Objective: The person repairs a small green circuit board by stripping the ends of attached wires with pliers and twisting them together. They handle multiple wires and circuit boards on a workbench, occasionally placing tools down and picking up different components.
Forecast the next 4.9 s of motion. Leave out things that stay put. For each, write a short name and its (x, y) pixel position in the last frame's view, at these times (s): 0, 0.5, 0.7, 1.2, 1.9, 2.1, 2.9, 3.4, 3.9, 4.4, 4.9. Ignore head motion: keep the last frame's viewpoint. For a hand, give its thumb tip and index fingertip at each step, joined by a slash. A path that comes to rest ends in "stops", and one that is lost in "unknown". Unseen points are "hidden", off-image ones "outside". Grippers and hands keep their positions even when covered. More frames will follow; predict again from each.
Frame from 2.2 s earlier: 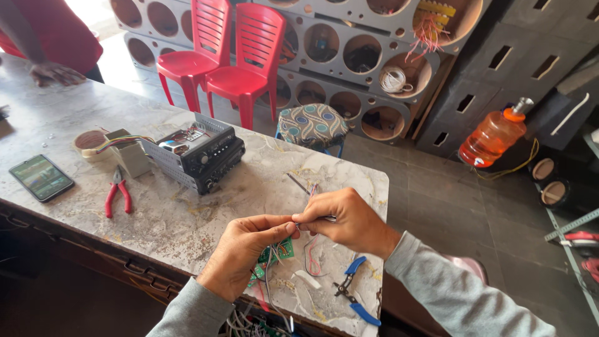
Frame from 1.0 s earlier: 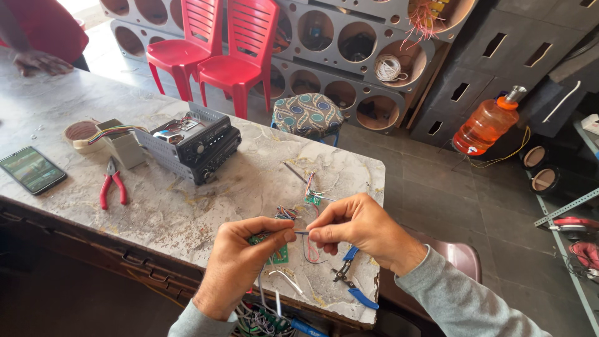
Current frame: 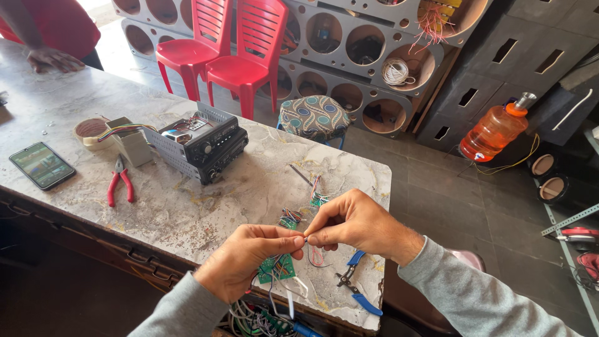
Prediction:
green circuit board with loose wires: (276, 268) (277, 271) (282, 287) (273, 290) (267, 289) (269, 292) (273, 297) (275, 304) (284, 290) (286, 293) (292, 288)
left hand: (298, 241)/(303, 244) (292, 241)/(299, 246) (299, 242)/(311, 258) (301, 251)/(309, 265) (290, 247)/(300, 259) (294, 248)/(302, 261) (299, 257)/(308, 266) (302, 261)/(312, 269) (305, 244)/(316, 262) (307, 248)/(310, 265) (317, 248)/(321, 264)
right hand: (314, 241)/(310, 239) (318, 237)/(313, 233) (314, 238)/(308, 234) (317, 241)/(312, 240) (309, 243)/(305, 234) (313, 250)/(309, 240) (324, 218)/(318, 208) (314, 252)/(313, 254) (311, 243)/(310, 244) (313, 243)/(314, 247) (322, 245)/(319, 247)

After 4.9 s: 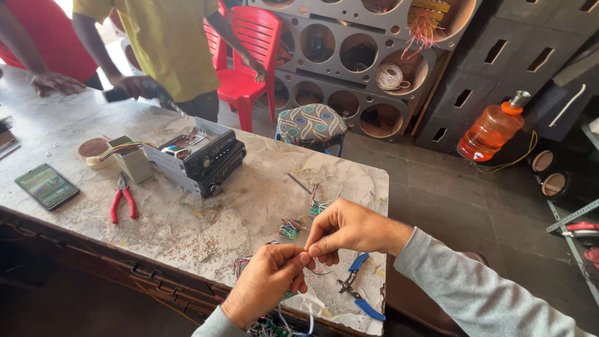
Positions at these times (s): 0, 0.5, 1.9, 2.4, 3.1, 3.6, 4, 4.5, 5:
green circuit board with loose wires: (285, 297) (280, 318) (294, 336) hidden hidden outside outside (291, 332) (282, 324)
left hand: (310, 255)/(315, 271) (312, 259)/(316, 272) (321, 278)/(327, 290) (333, 292)/(334, 301) (343, 299)/(344, 302) (327, 297)/(328, 301) (326, 290)/(325, 306) (315, 274)/(318, 287) (298, 268)/(306, 280)
right hand: (313, 252)/(311, 254) (319, 253)/(320, 255) (370, 265)/(370, 254) (356, 290)/(357, 280) (348, 311)/(345, 293) (339, 300)/(336, 303) (335, 290)/(327, 285) (340, 261)/(339, 264) (348, 304)/(357, 295)

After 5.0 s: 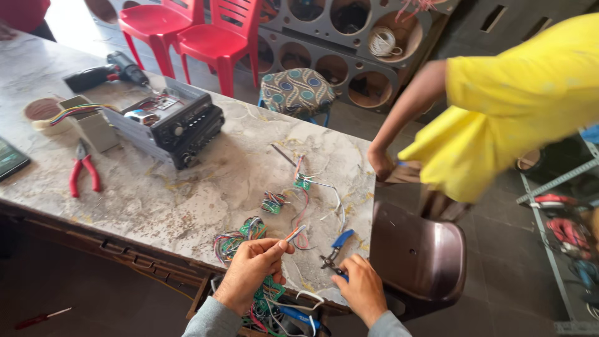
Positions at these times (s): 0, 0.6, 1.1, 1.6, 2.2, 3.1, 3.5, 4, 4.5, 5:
green circuit board with loose wires: (268, 298) (282, 295) (290, 313) (284, 320) (291, 293) (300, 297) (297, 300) (297, 304) (303, 301) (332, 303)
blue-handled wire stripper: (335, 260) (351, 265) (367, 271) (330, 247) (343, 206) (356, 236) (366, 249) (366, 257) (373, 262) (426, 277)
left hand: (284, 242)/(293, 254) (298, 245)/(306, 257) (314, 259)/(322, 272) (308, 267)/(317, 279) (321, 244)/(328, 256) (325, 247)/(332, 256) (322, 248)/(330, 261) (323, 250)/(330, 264) (333, 252)/(340, 265) (372, 264)/(373, 283)
right hand: (333, 275)/(342, 267) outside (351, 286)/(345, 276) (318, 255)/(319, 256) (327, 235)/(327, 235) (350, 272)/(330, 251) (348, 276)/(328, 254) (335, 275)/(326, 260) (334, 273)/(335, 261) (373, 287)/(370, 274)

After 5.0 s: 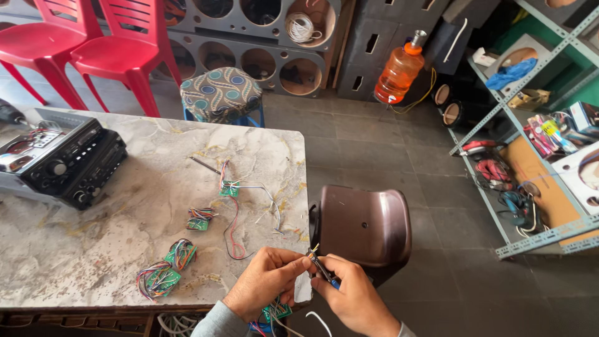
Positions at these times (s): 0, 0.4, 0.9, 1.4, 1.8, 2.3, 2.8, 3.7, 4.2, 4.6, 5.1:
green circuit board with loose wires: (275, 310) (277, 314) (270, 318) (258, 328) (245, 326) (245, 267) (245, 246) (240, 184) (229, 188) stops
blue-handled wire stripper: (325, 272) (333, 280) (321, 296) (301, 277) (271, 238) (324, 235) (358, 284) (289, 299) (262, 305) (156, 300) outside
left hand: (308, 258)/(314, 276) (312, 265)/(317, 281) (306, 263)/(314, 279) (300, 275)/(306, 291) (277, 279)/(283, 295) (243, 227)/(250, 229) (236, 214)/(239, 216) (237, 149)/(242, 152) (195, 150)/(194, 159) (207, 225)/(199, 197) (210, 218)/(205, 202)
right hand: (313, 281)/(309, 268) (315, 288)/(311, 278) (315, 276)/(316, 271) (306, 273)/(307, 281) (300, 264)/(302, 271) (327, 269)/(338, 225) (334, 286)/(320, 287) (315, 271)/(297, 294) (317, 267)/(304, 280) (282, 243)/(281, 228) (268, 237)/(266, 230)

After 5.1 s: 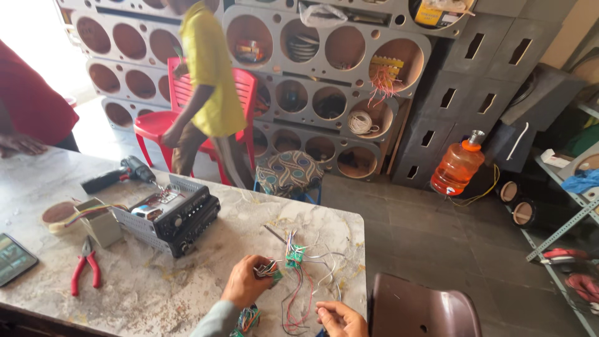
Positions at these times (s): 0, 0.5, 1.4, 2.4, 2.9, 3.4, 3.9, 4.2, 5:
green circuit board wrapped in colored wires: (269, 271) (303, 284) (342, 331) (302, 319) (278, 295) (325, 307) (315, 311) (316, 318) (317, 314)
left hand: (271, 280)/(269, 264) (301, 297)/(298, 274) outside (298, 325)/(304, 306) (270, 301)/(282, 299) (316, 314)/(320, 302) (306, 317)/(307, 306) (311, 325)/(311, 311) (313, 321)/(314, 310)
right hand: (321, 311)/(319, 304) (312, 307)/(317, 273) outside/(348, 315) outside/(324, 305) outside outside/(368, 328) outside outside outside

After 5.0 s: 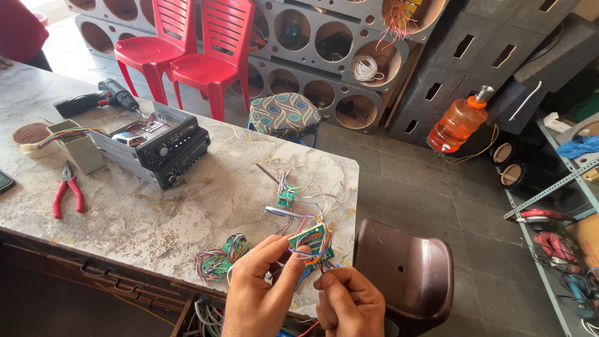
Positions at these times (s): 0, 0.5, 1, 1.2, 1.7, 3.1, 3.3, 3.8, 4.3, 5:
green circuit board wrapped in colored wires: (312, 245) (311, 244) (309, 251) (313, 267) (321, 278) (333, 252) (356, 241) (342, 240) (306, 244) (302, 248)
left hand: (307, 252)/(307, 243) (302, 251)/(308, 248) (302, 254)/(308, 249) (309, 265)/(315, 258) (311, 278)/(328, 267) (275, 238)/(279, 238) (240, 239)/(243, 238) (313, 262)/(324, 251) (285, 235)/(300, 222) (296, 233)/(306, 231)
right hand: (331, 280)/(322, 288) (329, 273)/(320, 280) (319, 273)/(331, 241) (321, 273)/(319, 254) (330, 249)/(323, 246) (346, 251)/(337, 241) (364, 240)/(360, 230) (356, 242)/(346, 233) (320, 244)/(326, 237) (300, 236)/(299, 235)

